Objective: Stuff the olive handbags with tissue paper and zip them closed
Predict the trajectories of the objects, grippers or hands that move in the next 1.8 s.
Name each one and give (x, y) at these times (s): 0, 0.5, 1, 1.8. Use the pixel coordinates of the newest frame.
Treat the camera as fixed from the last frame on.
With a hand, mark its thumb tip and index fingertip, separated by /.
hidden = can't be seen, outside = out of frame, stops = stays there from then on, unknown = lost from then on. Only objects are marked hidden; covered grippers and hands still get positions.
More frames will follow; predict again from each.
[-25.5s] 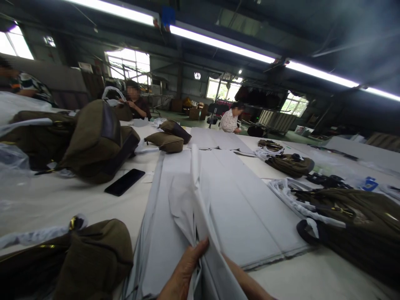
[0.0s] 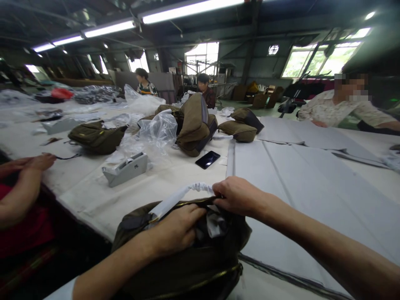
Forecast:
olive handbag with gold zippers: (182, 252) (183, 250) (180, 259) (176, 265)
white tissue paper sheet: (211, 223) (194, 239) (193, 233) (188, 236)
left hand: (193, 231)/(207, 223) (203, 227)/(203, 217) (183, 255)/(184, 233) unknown
right hand: (216, 199)/(218, 198) (199, 292)/(206, 280) (210, 247)/(199, 233) (215, 254)/(213, 253)

